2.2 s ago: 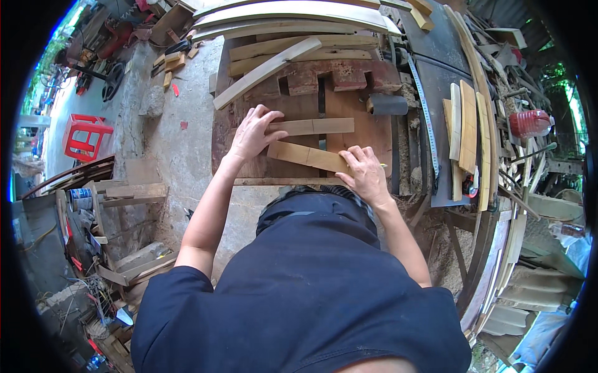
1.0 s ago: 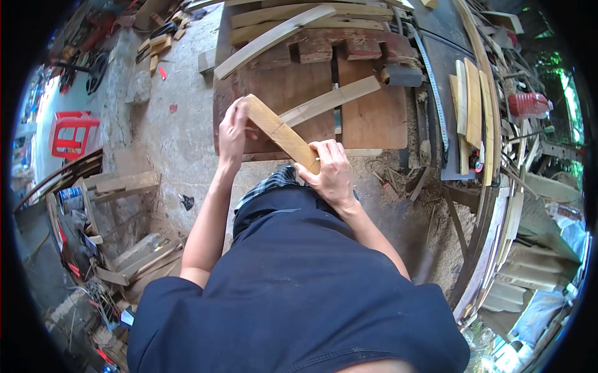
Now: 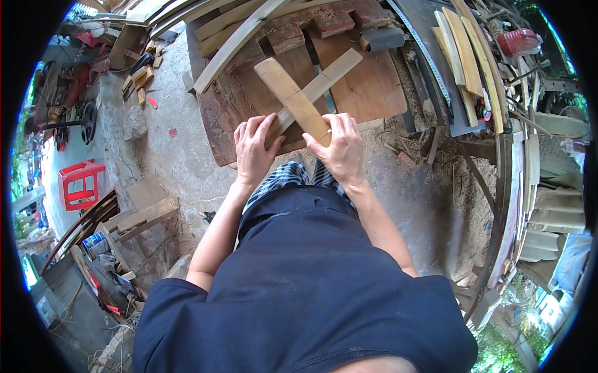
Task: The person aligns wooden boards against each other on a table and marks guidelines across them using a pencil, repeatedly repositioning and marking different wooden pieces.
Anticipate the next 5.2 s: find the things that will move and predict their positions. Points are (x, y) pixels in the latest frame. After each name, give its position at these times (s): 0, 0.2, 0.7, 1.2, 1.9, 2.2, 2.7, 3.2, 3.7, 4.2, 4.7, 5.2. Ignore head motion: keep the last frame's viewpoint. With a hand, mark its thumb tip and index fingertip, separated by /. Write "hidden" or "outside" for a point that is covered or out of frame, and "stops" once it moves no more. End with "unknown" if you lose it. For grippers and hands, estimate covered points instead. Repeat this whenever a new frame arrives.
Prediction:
yellow-brown wooden board with pencil lines: (296, 103) (278, 113) (281, 116) (281, 119) (284, 125) (285, 124) (285, 123) (286, 122) (285, 122) (304, 93) (311, 91) (312, 98)
pencil: (330, 131) (313, 140) hidden hidden (345, 118) (315, 109) (312, 116) (313, 118) (328, 124) (360, 114) (373, 112) (378, 105)
left hand: (280, 138)/(273, 113) (273, 135)/(256, 107) (271, 113)/(241, 88) (271, 116)/(240, 88) (270, 117)/(247, 90) (272, 117)/(249, 90) (273, 116)/(251, 90) (274, 116)/(252, 90) (272, 114)/(251, 89) (287, 83)/(266, 61) (298, 79)/(276, 56) (297, 88)/(275, 70)
right hand: (307, 136)/(326, 119) (296, 144)/(312, 124) (295, 144)/(308, 124) (295, 147)/(308, 126) (321, 112)/(330, 103) (317, 99)/(311, 110) (310, 111)/(308, 111) (310, 112)/(309, 112) (324, 116)/(326, 122) (350, 106)/(351, 108) (362, 101)/(365, 99) (362, 99)/(363, 85)

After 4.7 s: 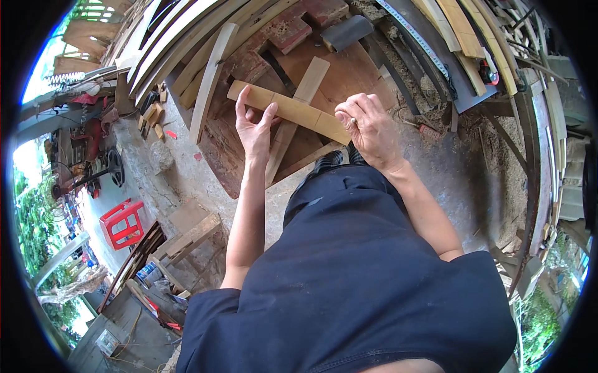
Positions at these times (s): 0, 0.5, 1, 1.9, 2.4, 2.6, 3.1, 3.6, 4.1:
pencil: (352, 121) (355, 113) (363, 114) (325, 98) (324, 100) (313, 98) (313, 99) (327, 100) (325, 101)
left hand: (275, 104)/(250, 87) (278, 113)/(254, 100) stops
right hand: (337, 114)/(341, 109) (336, 113)/(336, 95) (346, 115)/(347, 103) (319, 99)/(316, 96) (316, 101)/(314, 97) (308, 99)/(306, 97) (310, 100)/(307, 97) (321, 100)/(320, 98) (317, 101)/(315, 99)

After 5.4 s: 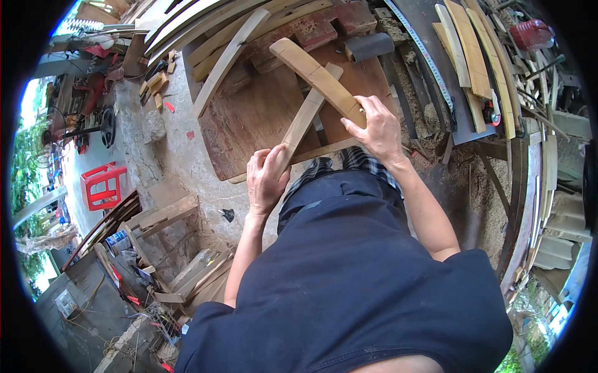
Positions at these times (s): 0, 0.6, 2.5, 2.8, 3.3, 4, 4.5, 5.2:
yellow-brown wooden board with pencil lines: (322, 80) (300, 110) (282, 133) (283, 134) (286, 136) stops
pale wooden slat: (305, 117) (311, 105) stops
pencil: hidden hidden hidden (316, 153) (314, 129) (306, 127) (307, 126) (312, 130)
left hand: (288, 169)/(281, 145) (281, 146)/(278, 131) (267, 128)/(265, 127) stops
right hand: (345, 121)/(356, 99) (332, 144)/(339, 117) (306, 169)/(312, 139) (306, 158)/(318, 137) (312, 123)/(310, 126) (303, 123)/(302, 126) (304, 121)/(304, 125) (308, 124)/(309, 127)

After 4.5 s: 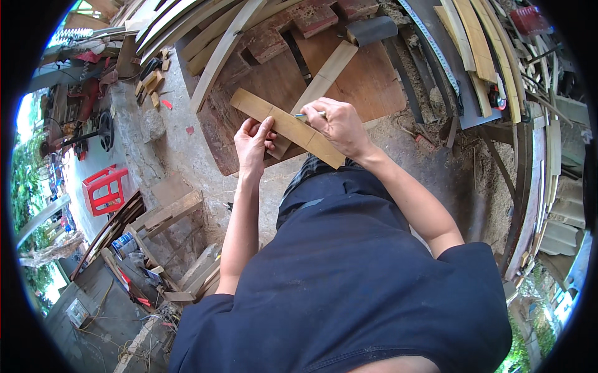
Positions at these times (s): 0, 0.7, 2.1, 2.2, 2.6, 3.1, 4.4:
yellow-brown wooden board with pencil lines: (289, 126) (289, 126) (308, 105) (316, 97) (316, 90) (320, 95) (324, 102)
pencil: (310, 115) (316, 118) (366, 100) (376, 96) (379, 94) (374, 91) (367, 92)
left hand: (269, 118)/(268, 116) (269, 118)/(268, 117) (280, 97)/(279, 96) (288, 89)/(288, 88) (292, 83)/(293, 84) (297, 85)/(296, 86) (300, 92)/(301, 94)
right hand: (307, 109)/(307, 114) (312, 112)/(312, 116) (367, 93)/(358, 98) (379, 87)/(369, 91) (382, 86)/(374, 89) (374, 85)/(369, 86) (364, 88)/(360, 86)

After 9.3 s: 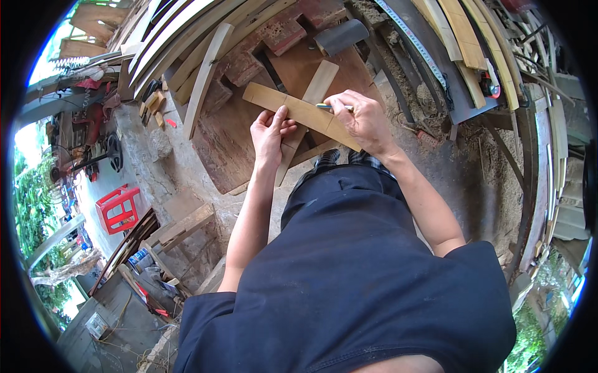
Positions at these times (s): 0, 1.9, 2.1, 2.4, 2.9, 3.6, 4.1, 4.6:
yellow-brown wooden board with pencil lines: (305, 113) (305, 112) (307, 111) (306, 112) (302, 116) (335, 82) (468, 40) (473, 44)
pale wooden slat: (303, 118) (303, 118) (303, 118) (303, 118) (303, 118) (310, 106) (305, 106) (334, 97)
pencil: (334, 107) (336, 108) (322, 100) (346, 112) (362, 99) (378, 86) (451, 62) (491, 54)
left hand: (283, 107)/(285, 108) (284, 105)/(286, 106) (285, 104)/(286, 106) (284, 105)/(286, 106) (274, 113)/(276, 112) (318, 102)/(312, 91) (299, 141)/(291, 115) (330, 110)/(329, 97)
right hand: (333, 102)/(330, 104) (334, 104)/(328, 104) (322, 99)/(319, 99) (346, 107)/(342, 108) (349, 110)/(351, 96) (362, 116)/(378, 90) (473, 66)/(487, 63) (474, 61)/(485, 54)

